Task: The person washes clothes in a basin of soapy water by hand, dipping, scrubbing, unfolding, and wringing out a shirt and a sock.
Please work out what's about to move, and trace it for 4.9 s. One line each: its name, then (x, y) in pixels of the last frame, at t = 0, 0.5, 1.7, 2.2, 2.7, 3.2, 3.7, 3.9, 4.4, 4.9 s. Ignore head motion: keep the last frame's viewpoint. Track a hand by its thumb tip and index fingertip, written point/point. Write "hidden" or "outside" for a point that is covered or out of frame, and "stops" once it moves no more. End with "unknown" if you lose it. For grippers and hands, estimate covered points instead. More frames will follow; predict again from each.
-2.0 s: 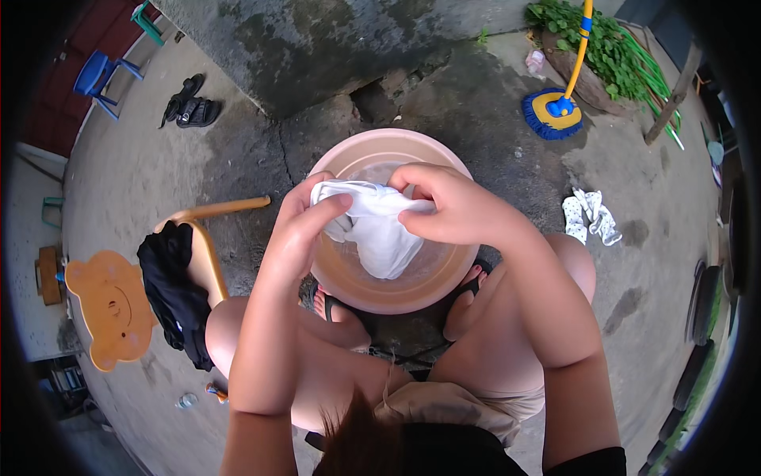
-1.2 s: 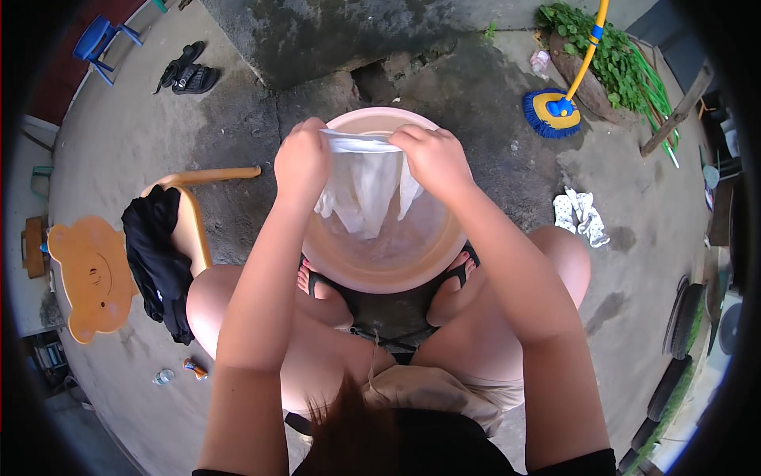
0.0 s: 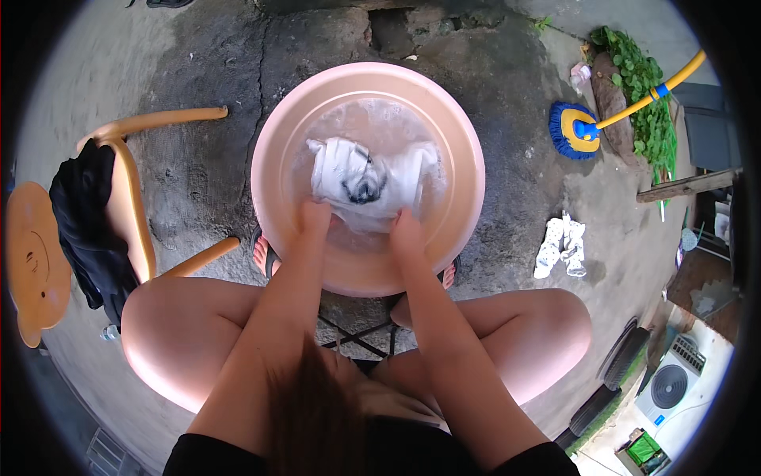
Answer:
white shirt with a dark print: (369, 187) (367, 183) (380, 184) (380, 171) (378, 183) (371, 187) (370, 194) (370, 197) (416, 253) (399, 267)
left hand: (326, 200)/(320, 199) (322, 194)/(319, 198) (272, 55)/(302, 31) (312, 132)/(333, 96) (346, 232)/(362, 206) (343, 237)/(352, 217) (339, 236)/(344, 227) (323, 224)/(330, 219) (301, 223)/(327, 203) (359, 261)/(383, 216)
right hand: (387, 224)/(391, 218) (417, 206)/(420, 203) (562, 181)/(532, 158) (476, 168)/(457, 154) (392, 229)/(385, 209) (392, 238)/(385, 221) (403, 233)/(394, 211) (429, 213)/(416, 190) (583, 212)/(565, 195) (527, 219)/(516, 204)

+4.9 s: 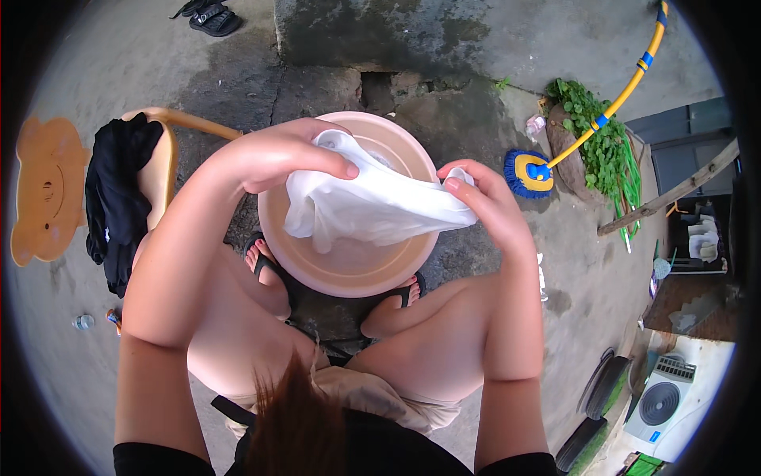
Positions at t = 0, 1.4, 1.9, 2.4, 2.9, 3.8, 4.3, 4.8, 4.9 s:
white shirt with a dark print: (371, 200) (370, 185) (372, 176) (362, 188) (349, 210) (350, 218) (353, 228) (367, 214) (379, 211)
left hand: (354, 159)/(364, 160) (369, 122)/(373, 135) (375, 140)/(386, 162) (363, 152)/(374, 170) (355, 149)/(369, 168) (364, 147)/(378, 179) (367, 147)/(371, 190) (372, 153)/(382, 185) (379, 160)/(387, 194)
right hand: (450, 179)/(447, 179) (378, 151)/(376, 177) (379, 133)/(384, 152) (365, 149)/(375, 167) (346, 173)/(360, 191) (361, 177)/(367, 194) (360, 191)/(367, 206) (370, 171)/(378, 188) (389, 157)/(393, 178)

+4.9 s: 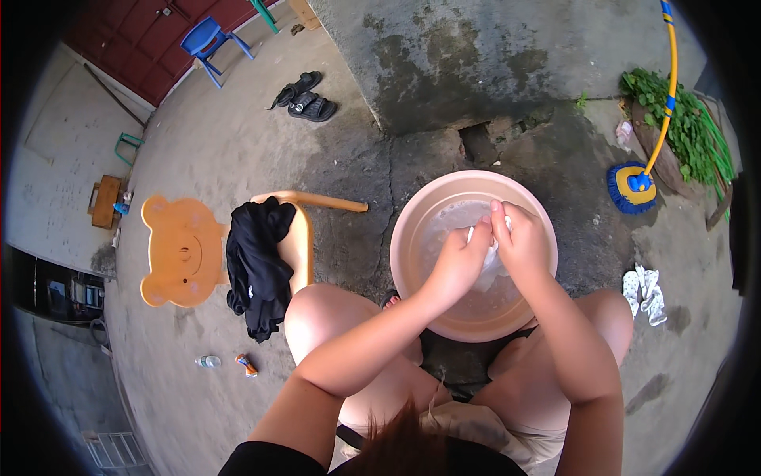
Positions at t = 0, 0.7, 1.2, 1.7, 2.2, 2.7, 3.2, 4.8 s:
white shirt with a dark print: (489, 259) (472, 271) (484, 250) (476, 259) (464, 257) (471, 261) (473, 263) (463, 257)
left hand: (482, 217)/(494, 244) (468, 210)/(485, 240) (476, 213)/(491, 233) (466, 207)/(481, 233) (458, 207)/(474, 231) (454, 211)/(473, 232) (461, 211)/(479, 231) (450, 209)/(463, 228)
right hand: (488, 213)/(496, 230) (468, 243)/(479, 254) (484, 211)/(495, 226) (477, 218)/(489, 235) (448, 258)/(466, 267) (456, 246)/(471, 254) (469, 227)/(480, 241) (454, 242)/(465, 251)

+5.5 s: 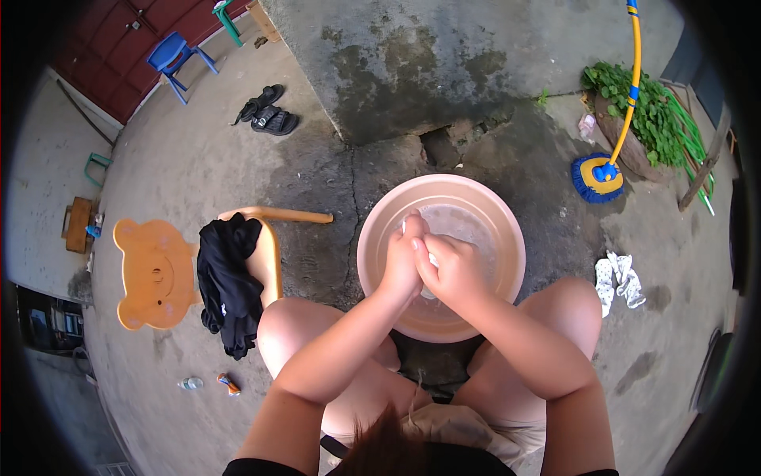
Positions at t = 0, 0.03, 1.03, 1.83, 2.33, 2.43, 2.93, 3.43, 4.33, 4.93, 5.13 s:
white shirt with a dark print: (428, 268) (430, 267) (437, 257) (450, 219) (466, 234) (466, 233) (416, 213) (409, 201) (467, 189) (433, 211) (419, 207)
left hand: (417, 213)/(431, 228) (419, 215)/(435, 230) (409, 201)/(427, 224) (478, 269)/(477, 235) (483, 255)/(485, 237) (482, 256)/(483, 241) (445, 217)/(440, 226) (442, 252)/(428, 212) (490, 251)/(477, 225) (451, 219)/(449, 211) (442, 211)/(442, 208)
right hand: (417, 241)/(431, 256) (422, 235)/(436, 250) (445, 200)/(443, 216) (464, 187)/(439, 194) (477, 181)/(471, 216) (479, 181)/(474, 216) (450, 242)/(439, 207) (417, 222)/(412, 208) (458, 182)/(467, 220) (438, 255)/(433, 214) (422, 268)/(415, 229)

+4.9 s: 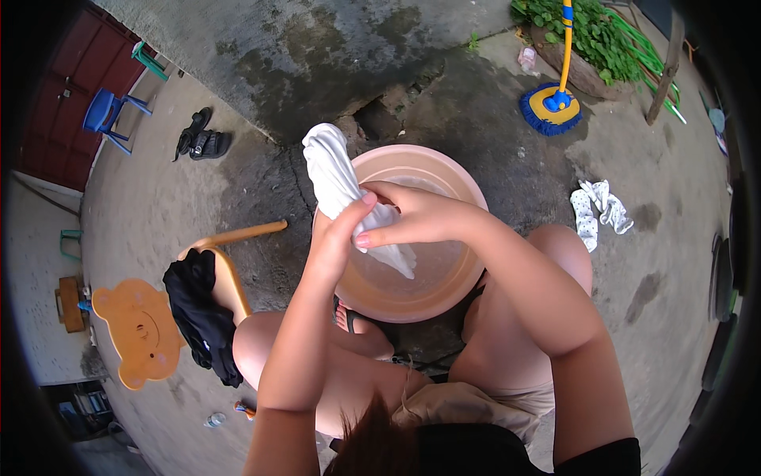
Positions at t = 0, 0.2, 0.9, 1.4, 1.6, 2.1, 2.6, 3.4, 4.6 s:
white shirt with a dark print: (348, 196) (334, 196) (366, 195) (390, 184) (394, 183) (410, 180) (382, 206) (404, 205) (399, 191)
left hand: (366, 200)/(370, 190) (354, 195)/(362, 189) (391, 243)/(385, 209) (418, 223)/(407, 212) (419, 223)/(408, 213) (376, 215)/(394, 216) (385, 214)/(409, 218) (412, 251)/(423, 232) (371, 207)/(376, 209)
right hand: (361, 243)/(355, 197) (352, 260)/(341, 218) (349, 184)/(339, 185) (366, 166)/(380, 186) (372, 161)/(386, 184) (388, 143)/(397, 172) (357, 176)/(374, 200) (386, 155)/(389, 183) (407, 141)/(394, 163)

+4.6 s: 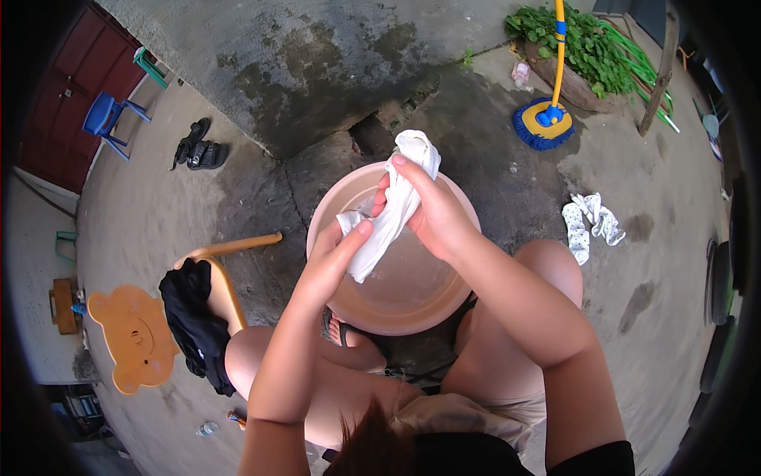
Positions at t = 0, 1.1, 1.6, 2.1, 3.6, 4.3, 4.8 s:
white shirt with a dark print: (390, 208) (315, 253) (360, 231) (392, 224) (373, 214) (354, 228) (349, 208)
left hand: (363, 223)/(369, 225) (262, 196)/(286, 217) (304, 207)/(335, 183) (337, 217)/(356, 196) (378, 240)/(365, 211) (333, 233)/(308, 247) (278, 215)/(273, 234)
right hand: (398, 160)/(386, 180) (348, 272)/(339, 241) (349, 256)/(344, 232) (361, 231)/(356, 210) (371, 189)/(354, 196) (362, 185)/(354, 187) (409, 150)/(403, 149)

